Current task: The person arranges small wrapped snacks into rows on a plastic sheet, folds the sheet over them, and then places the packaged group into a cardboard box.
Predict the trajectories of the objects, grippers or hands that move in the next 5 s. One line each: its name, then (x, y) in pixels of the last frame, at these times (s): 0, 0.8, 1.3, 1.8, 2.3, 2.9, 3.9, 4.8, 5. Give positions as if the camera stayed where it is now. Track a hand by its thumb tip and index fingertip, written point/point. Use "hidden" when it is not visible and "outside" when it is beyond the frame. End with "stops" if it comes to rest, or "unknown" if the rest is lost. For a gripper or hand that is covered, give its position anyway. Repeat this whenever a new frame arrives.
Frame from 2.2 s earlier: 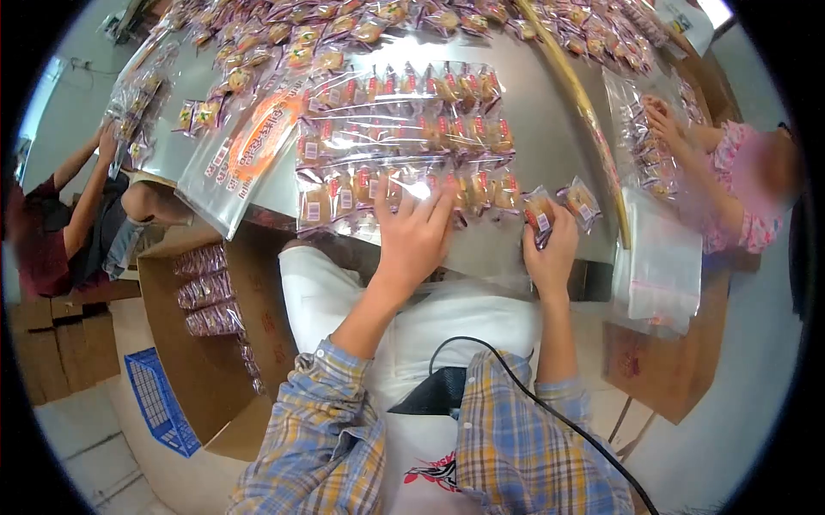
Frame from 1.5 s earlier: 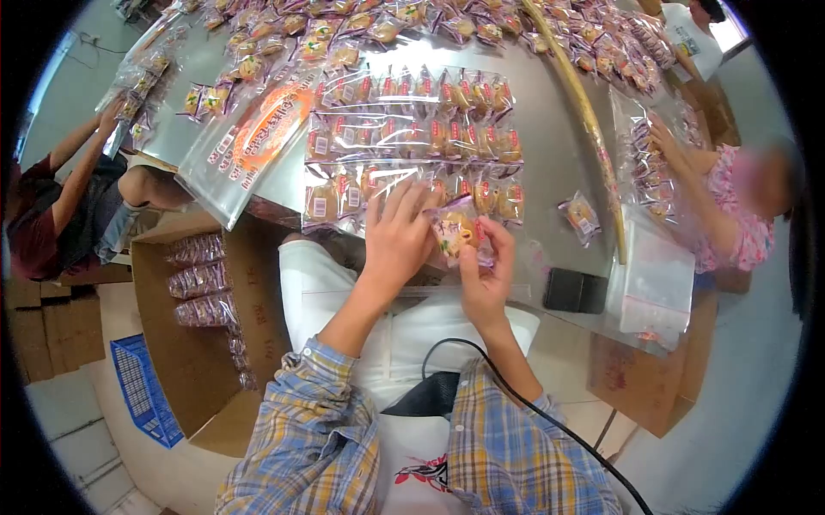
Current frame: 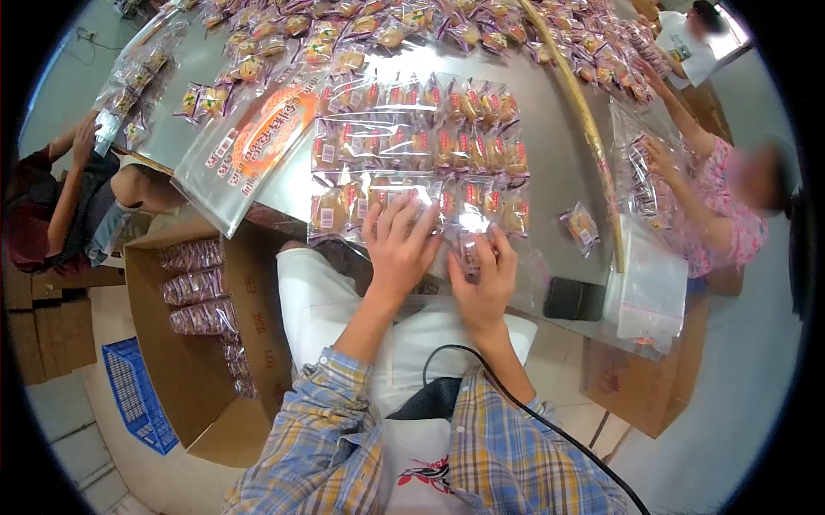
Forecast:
small snack in purple-edged wrapper: (472, 252) (472, 265) (469, 250) (467, 245) (471, 227) hidden hidden hidden hidden
small snack in purple-edged wrapper: (580, 228) (580, 228) (580, 228) (580, 228) (580, 228) (580, 228) (464, 265) (440, 241) (443, 236)
left hand: (435, 232)/(432, 206) (418, 238)/(424, 215) (432, 230)/(440, 206) (421, 221)/(430, 207) (420, 222)/(423, 203) (429, 223)/(429, 198) (421, 224)/(430, 192) (411, 224)/(425, 196) (402, 222)/(416, 195)
right hand: (455, 257)/(475, 232) (454, 277)/(486, 246) (458, 262)/(473, 236) (453, 258)/(470, 226) (459, 234)/(479, 213) (451, 220)/(459, 191) (451, 278)/(462, 235) (435, 256)/(428, 210) (436, 247)/(439, 207)

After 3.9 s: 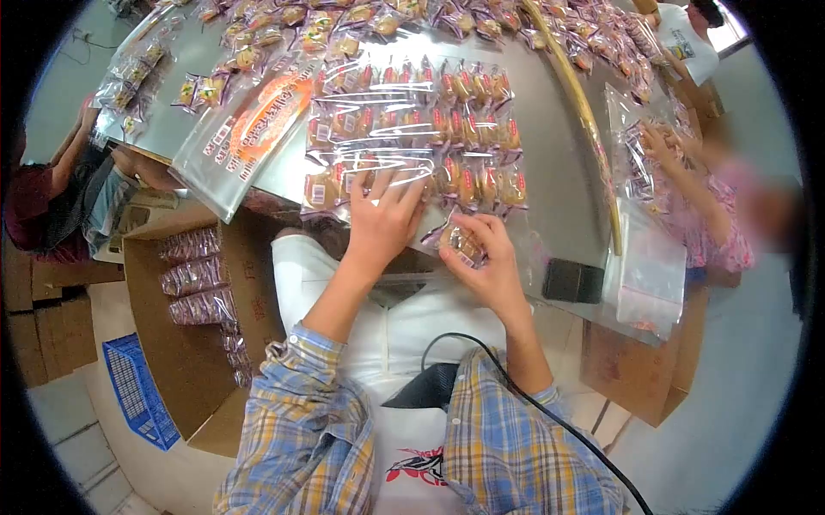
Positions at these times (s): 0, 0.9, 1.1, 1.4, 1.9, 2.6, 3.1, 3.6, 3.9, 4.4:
small snack in purple-edged wrapper: (460, 243) (434, 219) (438, 214) (430, 188) (429, 188) (419, 188) (433, 192) hidden hidden hidden
left hand: (416, 204)/(425, 171) (407, 203)/(420, 175) (398, 202)/(411, 174) (398, 198)/(406, 172) (403, 200)/(412, 174) (398, 190)/(406, 169) (416, 209)/(423, 161) (432, 195)/(424, 163) (434, 197)/(422, 168) (432, 198)/(437, 167)
right hand: (447, 256)/(458, 214) (430, 235)/(423, 188) (432, 227)/(434, 186) (424, 207)/(435, 168) (427, 207)/(425, 168) (430, 196)/(415, 171) (443, 197)/(439, 149) (451, 197)/(450, 173) (456, 215)/(463, 172) (478, 206)/(475, 174)

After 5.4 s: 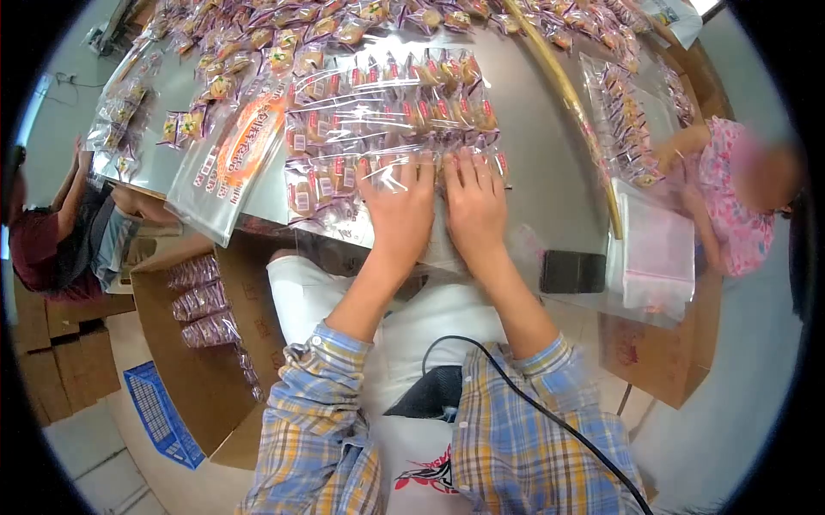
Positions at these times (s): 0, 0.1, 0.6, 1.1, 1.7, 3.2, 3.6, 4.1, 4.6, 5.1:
clear plastic bag with rows of snacks: (393, 144) (394, 142) (393, 141) (394, 142) (390, 140) (404, 137) (405, 139) stops
left hand: (421, 185)/(427, 154) (420, 184)/(424, 152) (450, 196)/(458, 161) (420, 211)/(405, 172) (364, 203)/(363, 167) (418, 194)/(422, 163) (442, 207)/(457, 174) (478, 217)/(483, 170) (484, 213)/(496, 173) (487, 203)/(497, 172)
right hand: (452, 184)/(453, 156) (450, 182)/(450, 156) (491, 191)/(499, 167) (461, 237)/(463, 211) (393, 198)/(383, 169) (500, 201)/(508, 168) (495, 214)/(503, 184) (501, 212)/(507, 185) (503, 214)/(508, 186) (511, 218)/(511, 194)

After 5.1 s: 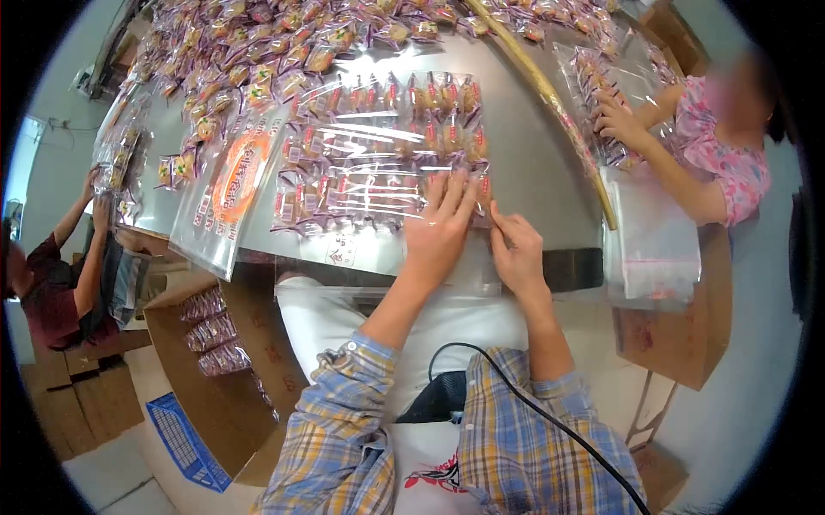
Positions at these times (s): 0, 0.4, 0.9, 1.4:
left hand: (468, 213)/(474, 181) (436, 266)/(440, 240) (410, 232)/(405, 208) (402, 220)/(392, 192)
right hand: (494, 225)/(491, 201) (504, 233)/(503, 222) (444, 218)/(434, 178) (433, 211)/(435, 184)

